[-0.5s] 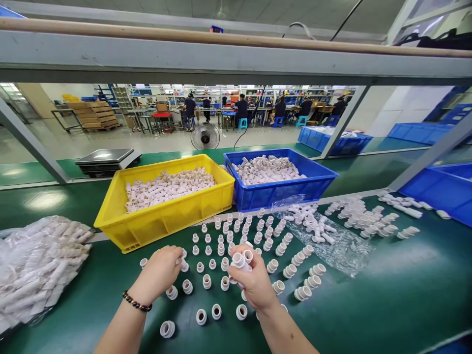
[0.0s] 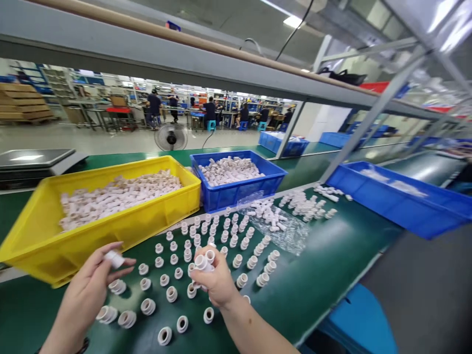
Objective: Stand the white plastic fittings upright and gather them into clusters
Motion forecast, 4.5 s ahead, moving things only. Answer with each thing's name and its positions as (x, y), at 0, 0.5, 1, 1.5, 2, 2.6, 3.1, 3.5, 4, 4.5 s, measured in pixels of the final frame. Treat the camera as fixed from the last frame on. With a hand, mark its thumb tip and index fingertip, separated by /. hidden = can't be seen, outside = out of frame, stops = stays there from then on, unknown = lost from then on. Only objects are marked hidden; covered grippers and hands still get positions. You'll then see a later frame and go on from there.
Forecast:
handful of white plastic fittings: (204, 262) (207, 261) (208, 257) (205, 258) (196, 268) (198, 270) (207, 263) (206, 264) (203, 266) (183, 294)
white plastic fitting: (114, 260) (130, 264) (140, 277) hidden hidden (117, 282) stops
white plastic fitting: hidden hidden hidden hidden hidden (177, 285) (160, 271) hidden hidden hidden
left hand: (118, 250)/(124, 244) (138, 263)/(138, 256) (137, 275)/(144, 272) (139, 277)/(144, 282) (156, 277)/(160, 256) (172, 295)/(182, 273) (160, 269)/(165, 264) (162, 274)/(169, 270) (161, 275)/(166, 280) (166, 280)/(175, 264)
right hand: (190, 274)/(201, 263) (192, 271)/(203, 261) (192, 264)/(201, 258) (190, 269)/(200, 261) (188, 278)/(194, 271) (190, 276)/(190, 276) (195, 266)/(198, 267) (195, 266)/(198, 269) (192, 269)/(195, 271) (181, 311)/(175, 314)

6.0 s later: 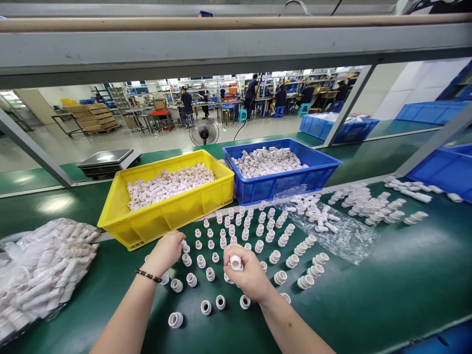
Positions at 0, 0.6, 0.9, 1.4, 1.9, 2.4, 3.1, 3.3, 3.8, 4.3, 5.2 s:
handful of white plastic fittings: (236, 262) (236, 261) (238, 261) (246, 256) (251, 251) (249, 250) (245, 252) (242, 274) (246, 260) (249, 248) (249, 246)
white plastic fitting: hidden hidden hidden (217, 264) (200, 234) (201, 233) (198, 239) (197, 241) (193, 247) hidden hidden
white plastic fitting: hidden hidden hidden hidden hidden hidden hidden (232, 256) (224, 284) (210, 239) (209, 224)
left hand: (181, 242)/(186, 240) (186, 244)/(190, 247) (188, 243)/(193, 233) (219, 265)/(220, 250) (201, 236)/(199, 235) (196, 240)/(198, 245) (199, 241)/(204, 236) (213, 247)/(219, 236) (223, 288)/(237, 281) (208, 237)/(209, 239) (213, 237)/(214, 243)
right hand: (226, 267)/(227, 267) (226, 267)/(227, 266) (232, 260)/(235, 257) (235, 258)/(237, 258) (255, 233)/(250, 239) (252, 232)/(246, 234) (242, 239)/(234, 237) (228, 260)/(220, 258) (225, 297)/(225, 298) (249, 242)/(248, 233) (256, 231)/(246, 236)

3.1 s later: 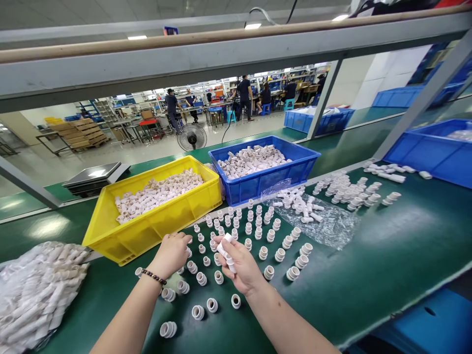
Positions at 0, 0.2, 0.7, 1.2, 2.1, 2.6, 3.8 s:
handful of white plastic fittings: (226, 252) (224, 273) (228, 259) (231, 247) (231, 245) (229, 247) (232, 237)
white plastic fitting: (182, 245) (180, 247) (173, 254) hidden hidden hidden hidden
white plastic fitting: hidden (214, 257) (205, 285) (197, 243) (197, 228) (201, 238) (190, 240)
left hand: (187, 247)/(192, 241) (195, 250)/(202, 239) (203, 289)/(216, 281) (194, 242)/(197, 243) (201, 241)/(202, 247) (203, 241)/(207, 235) (203, 257)/(205, 262)
right hand: (222, 239)/(216, 238) (209, 261)/(204, 260) (204, 297)/(207, 298) (230, 242)/(230, 232) (235, 230)/(228, 236) (232, 231)/(226, 236) (230, 235)/(236, 225)

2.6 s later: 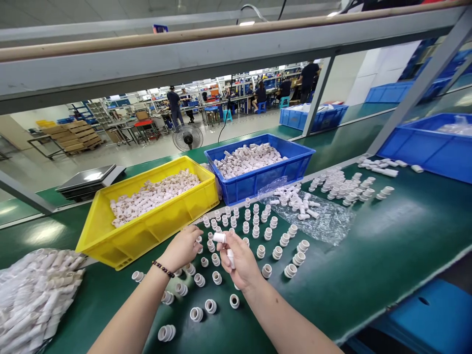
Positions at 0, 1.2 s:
handful of white plastic fittings: (225, 247) (228, 237)
white plastic fitting: (198, 239) (187, 241)
left hand: (200, 241)/(204, 235) (200, 258)/(203, 262)
right hand: (227, 231)/(223, 236) (226, 235)/(232, 225)

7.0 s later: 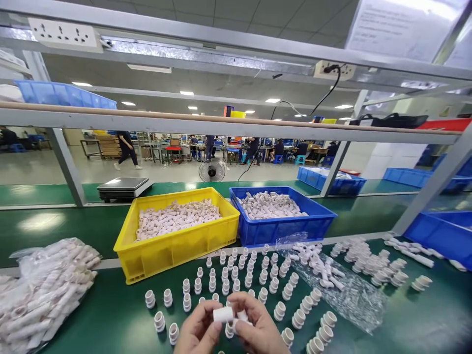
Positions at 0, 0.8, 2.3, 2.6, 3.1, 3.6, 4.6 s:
small handful of white plastic fittings: (242, 318) (267, 290) (266, 301) hidden hidden hidden hidden
white plastic fitting: (223, 315) (201, 267) hidden hidden hidden hidden hidden
white plastic fitting: hidden hidden (227, 257) (212, 257) (210, 260) (211, 261) hidden
white plastic fitting: hidden hidden hidden (264, 288) (268, 281) (259, 280) (224, 258)
right hand: (235, 317)/(231, 305) (268, 279)/(263, 274) (264, 280)/(258, 276) (260, 288)/(262, 274) (269, 279)/(268, 270) (263, 281)/(260, 275) (269, 282)/(262, 287)

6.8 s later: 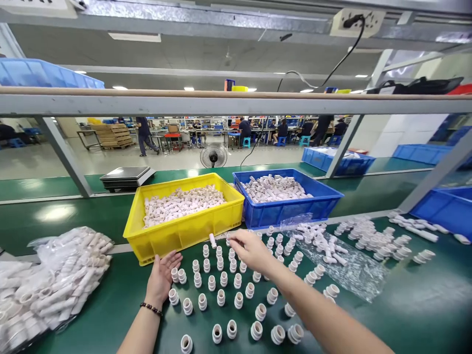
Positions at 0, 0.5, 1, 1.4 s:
right hand: (231, 242)/(227, 244) (203, 236)/(207, 233) (210, 240)/(212, 237) (211, 245)/(212, 242)

